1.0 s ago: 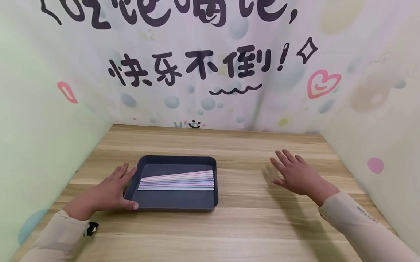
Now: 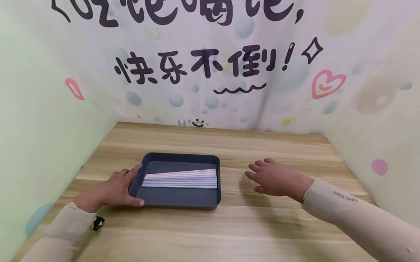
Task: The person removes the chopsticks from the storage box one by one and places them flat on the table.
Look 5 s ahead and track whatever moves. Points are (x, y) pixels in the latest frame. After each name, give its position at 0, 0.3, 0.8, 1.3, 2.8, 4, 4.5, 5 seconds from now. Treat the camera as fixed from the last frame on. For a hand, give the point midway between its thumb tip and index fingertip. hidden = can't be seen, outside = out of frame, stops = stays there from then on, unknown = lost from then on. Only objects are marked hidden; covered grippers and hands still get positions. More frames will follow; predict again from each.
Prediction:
right hand: (250, 182) (244, 184) (226, 175) (213, 168) (183, 170) stops

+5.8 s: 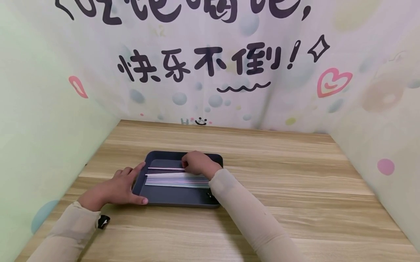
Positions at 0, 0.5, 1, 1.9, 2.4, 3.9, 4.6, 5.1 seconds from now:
pink chopstick: (184, 169) (184, 169) (183, 169) (184, 171) (182, 168) (189, 160) (222, 186) (251, 194)
right hand: (186, 169) (186, 169) (185, 170) (182, 171) (181, 168) (190, 162) (225, 185) (254, 194)

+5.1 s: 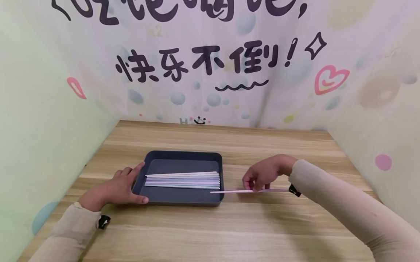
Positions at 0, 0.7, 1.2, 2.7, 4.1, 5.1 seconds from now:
pink chopstick: (250, 191) (266, 197) (268, 198) (267, 202) stops
right hand: (253, 192) (269, 197) (270, 198) (260, 186) (198, 164) (180, 168)

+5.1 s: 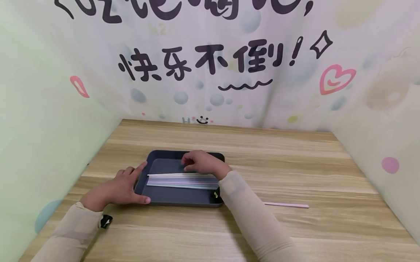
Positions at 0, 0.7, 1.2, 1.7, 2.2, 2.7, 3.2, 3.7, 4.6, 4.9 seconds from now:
cream chopstick: (184, 174) (184, 174) (185, 171) (186, 171) (186, 169) (187, 168) (186, 163) (191, 158) (226, 175) (244, 177)
right hand: (183, 168) (186, 171) (186, 171) (186, 171) (186, 170) (187, 167) (187, 163) (195, 160) (228, 177) (245, 178)

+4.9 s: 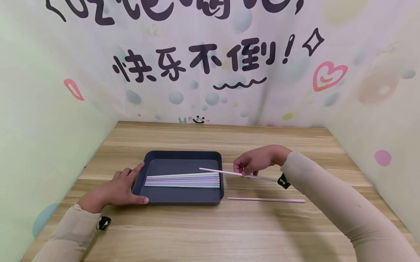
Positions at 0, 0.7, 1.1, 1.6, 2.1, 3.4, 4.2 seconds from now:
cream chopstick: (240, 175) (266, 185) (265, 190) (267, 191) (265, 191) stops
right hand: (241, 176) (267, 186) (265, 190) (266, 191) (266, 190) (265, 189) (237, 175)

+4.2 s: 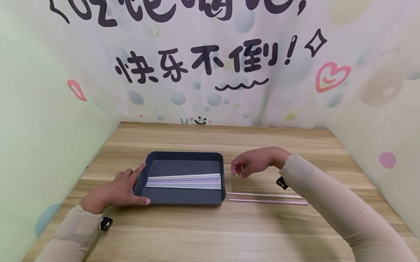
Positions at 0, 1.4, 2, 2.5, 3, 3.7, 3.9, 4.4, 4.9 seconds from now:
pale white chopstick: (184, 175) (184, 175) (184, 175) (184, 177) (184, 174) (185, 172) (185, 171) (184, 168) (183, 164)
right hand: (239, 176) (186, 165) (180, 170) (183, 173) (184, 173) (184, 173) (184, 172) (183, 169) (183, 165)

